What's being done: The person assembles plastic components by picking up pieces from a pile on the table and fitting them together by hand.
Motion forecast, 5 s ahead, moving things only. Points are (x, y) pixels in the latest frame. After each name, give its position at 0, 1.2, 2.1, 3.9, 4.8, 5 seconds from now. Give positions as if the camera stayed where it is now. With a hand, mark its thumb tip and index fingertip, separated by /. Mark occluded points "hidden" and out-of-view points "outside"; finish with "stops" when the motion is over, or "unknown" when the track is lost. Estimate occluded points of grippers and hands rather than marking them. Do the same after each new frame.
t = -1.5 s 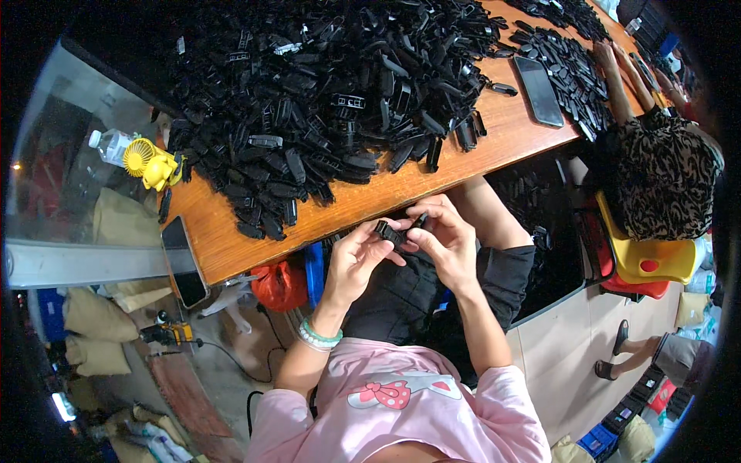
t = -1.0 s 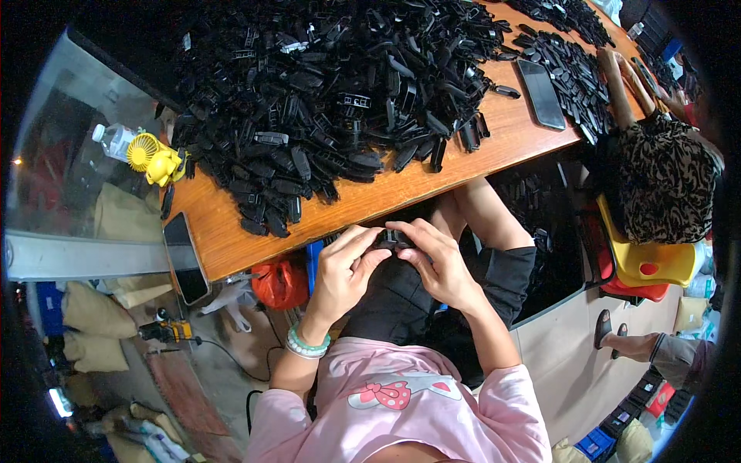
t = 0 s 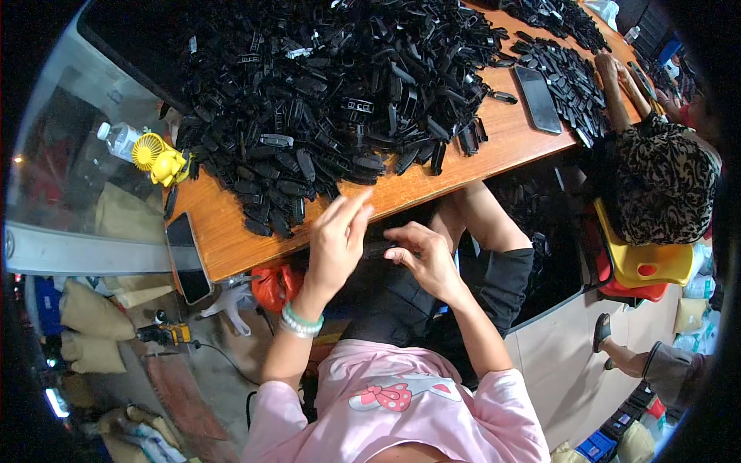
black plastic clip frame: (438, 159) (401, 235) hidden hidden hidden hidden
left hand: (371, 205)/(374, 188) (383, 245)/(383, 228) (359, 209)/(351, 200) (391, 245)/(382, 228) (414, 170)/(413, 153) (417, 146)/(416, 133)
right hand: (392, 241)/(393, 231) (401, 247)/(394, 218) (384, 246)/(388, 232) (402, 248)/(395, 214) (425, 191)/(428, 178) (439, 128)/(445, 122)

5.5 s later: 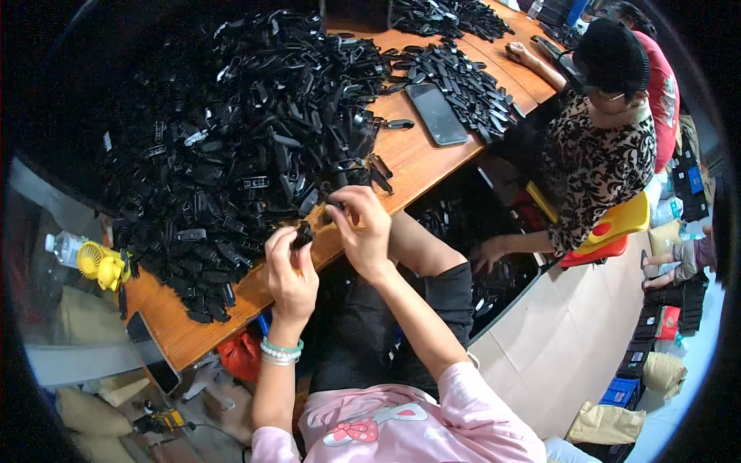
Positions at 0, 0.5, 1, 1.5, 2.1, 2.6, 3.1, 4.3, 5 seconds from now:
black plastic clip cover: (301, 237) (311, 281) (302, 299) (311, 305) hidden hidden hidden hidden hidden
black plastic clip frame: (329, 212) (330, 276) (318, 295) (319, 303) hidden hidden hidden hidden hidden
black plastic clip cover: hidden (304, 235) (304, 235) (304, 235) (304, 225) (310, 252) (319, 294) hidden hidden
black plastic clip frame: hidden hidden hidden (380, 185) (383, 181) (393, 196) (338, 288) hidden hidden
black plastic clip cover: hidden (334, 207) (334, 207) (334, 207) (334, 207) (334, 207) (334, 207) (334, 207) (313, 261)
black plastic clip frame: hidden hidden hidden hidden hidden (384, 162) (384, 162) (384, 162) (391, 207)
left hand: (303, 237)/(295, 226) (307, 288)/(298, 268) (307, 302)/(296, 288) (306, 313)/(303, 292) (320, 235)/(315, 228) (312, 254)/(309, 238) (320, 298)/(315, 282) (336, 240)/(331, 225) (294, 259)/(304, 249)
right hand: (327, 206)/(335, 190) (336, 281)/(320, 252) (341, 305)/(315, 281) (316, 313)/(311, 288) (388, 183)/(389, 177) (391, 205)/(398, 189) (345, 294)/(338, 273) (339, 288)/(337, 275) (394, 210)/(394, 185)

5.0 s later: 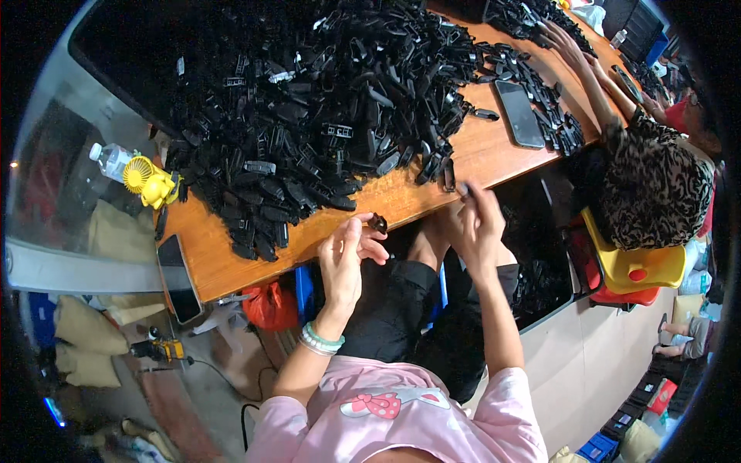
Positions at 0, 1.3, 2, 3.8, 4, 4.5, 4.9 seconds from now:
black plastic clip cover: (377, 223) (366, 255) (365, 266) hidden hidden hidden hidden
black plastic clip frame: (465, 191) (387, 256) (378, 269) hidden hidden hidden hidden
black plastic clip cover: hidden hidden hidden (353, 232) (366, 242) (365, 249) (359, 249)
black plastic clip frame: hidden (422, 183) (422, 183) (396, 222) (379, 245) (377, 250) (368, 250)
left hand: (359, 218)/(369, 211) (371, 262)/(366, 243) (363, 271)/(356, 255) (352, 235)/(350, 217) (366, 250)/(361, 230) stops
right hand: (463, 196)/(468, 172) (390, 258)/(379, 240) (381, 276)/(376, 250) (395, 227)/(398, 199) (383, 256)/(374, 220) (387, 262)/(375, 229) (375, 259)/(379, 225)

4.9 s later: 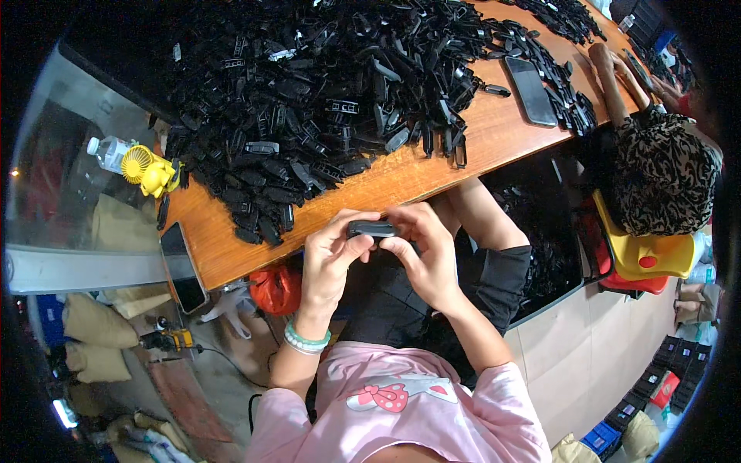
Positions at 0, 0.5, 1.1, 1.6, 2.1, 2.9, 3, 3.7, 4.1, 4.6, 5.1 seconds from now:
black plastic clip cover: hidden hidden (364, 190) (391, 223) (387, 234) (395, 234) (397, 229) hidden hidden hidden hidden
black plastic clip frame: (460, 152) (460, 152) (466, 154) (448, 196) (403, 232) (403, 236) (405, 233) hidden hidden hidden hidden
black plastic clip cover: hidden hidden hidden hidden hidden hidden hidden (376, 196) (389, 220) (385, 231) (392, 250)
black plastic clip frame: hidden hidden hidden (448, 150) (448, 150) (448, 150) (448, 150) (444, 170) (410, 214) (399, 232) (401, 253)
left hand: (373, 232)/(376, 211) (330, 178)/(331, 168) (366, 202)/(364, 188) (389, 232)/(385, 210) (388, 241)/(380, 220) (387, 236)/(393, 218) (386, 228)/(390, 211) (377, 201)/(368, 187) (391, 230)/(389, 207) (387, 239)/(383, 217) (394, 261)/(397, 232)
right hand: (387, 239)/(390, 203) (399, 236)/(396, 221) (468, 160)/(476, 153) (445, 197)/(447, 172) (409, 243)/(400, 214) (403, 238)/(404, 225) (401, 238)/(402, 227) (445, 175)/(446, 159) (414, 226)/(407, 198) (406, 248)/(398, 214) (398, 260)/(405, 239)

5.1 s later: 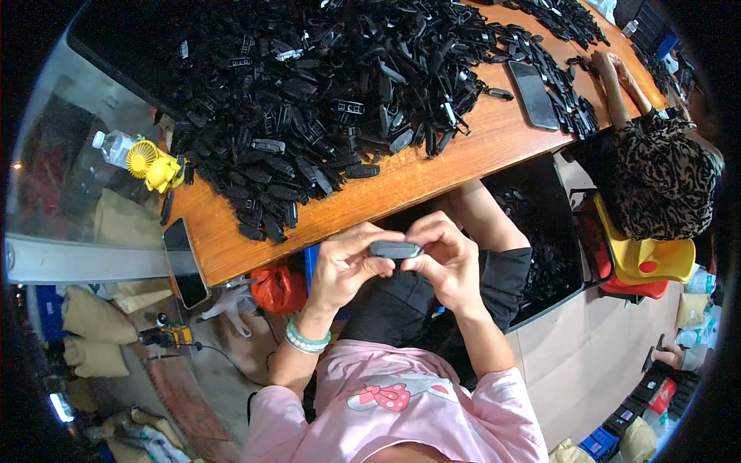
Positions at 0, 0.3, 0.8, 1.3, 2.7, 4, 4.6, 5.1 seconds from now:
black plastic clip cover: (361, 170) (361, 170) (372, 177) (396, 228) hidden hidden hidden hidden
black plastic clip frame: (442, 142) (442, 142) (443, 159) (427, 219) hidden hidden hidden hidden
black plastic clip cover: hidden hidden hidden hidden hidden (366, 193) (394, 223) (394, 232)
black plastic clip frame: hidden hidden hidden hidden hidden (414, 177) (409, 225) (407, 235)
left hand: (395, 259)/(398, 231) (380, 205)/(379, 189) (365, 180)/(362, 167) (402, 241)/(399, 213) (352, 155)/(346, 130) (374, 197)/(370, 175) (393, 235)/(388, 213) (396, 241)/(387, 223)
right hand: (399, 258)/(406, 238) (403, 249)/(404, 233) (453, 156)/(454, 142) (431, 216)/(426, 212) (398, 224)/(398, 213) (421, 174)/(421, 158) (407, 233)/(403, 206) (409, 241)/(406, 219)

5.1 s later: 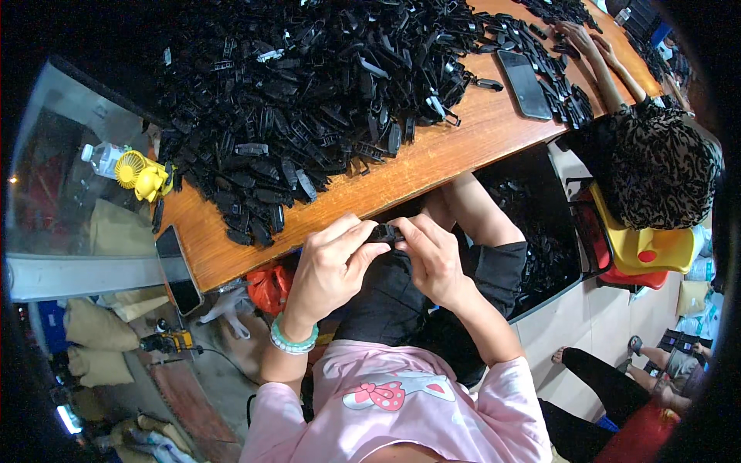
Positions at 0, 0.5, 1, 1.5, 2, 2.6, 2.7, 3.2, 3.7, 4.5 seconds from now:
black plastic clip cover: hidden hidden hidden hidden hidden (344, 204) (351, 209) (355, 222) (359, 228) hidden
black plastic clip frame: hidden hidden hidden hidden (363, 169) (380, 177) (386, 180) (372, 222) (368, 226) hidden
left hand: (383, 241)/(373, 223) (398, 241)/(391, 222) (369, 230)/(369, 200) (367, 242)/(372, 215) (341, 156)/(344, 135) (348, 209)/(348, 193) (353, 214)/(351, 198) (353, 229)/(347, 210) (370, 233)/(359, 209) (251, 320)/(248, 314)
right hand: (398, 240)/(393, 218) (404, 241)/(404, 216) (378, 237)/(389, 186) (379, 242)/(381, 216) (369, 178)/(371, 161) (374, 190)/(375, 159) (379, 179)/(377, 150) (381, 228)/(367, 204) (379, 240)/(361, 208) (387, 242)/(377, 234)

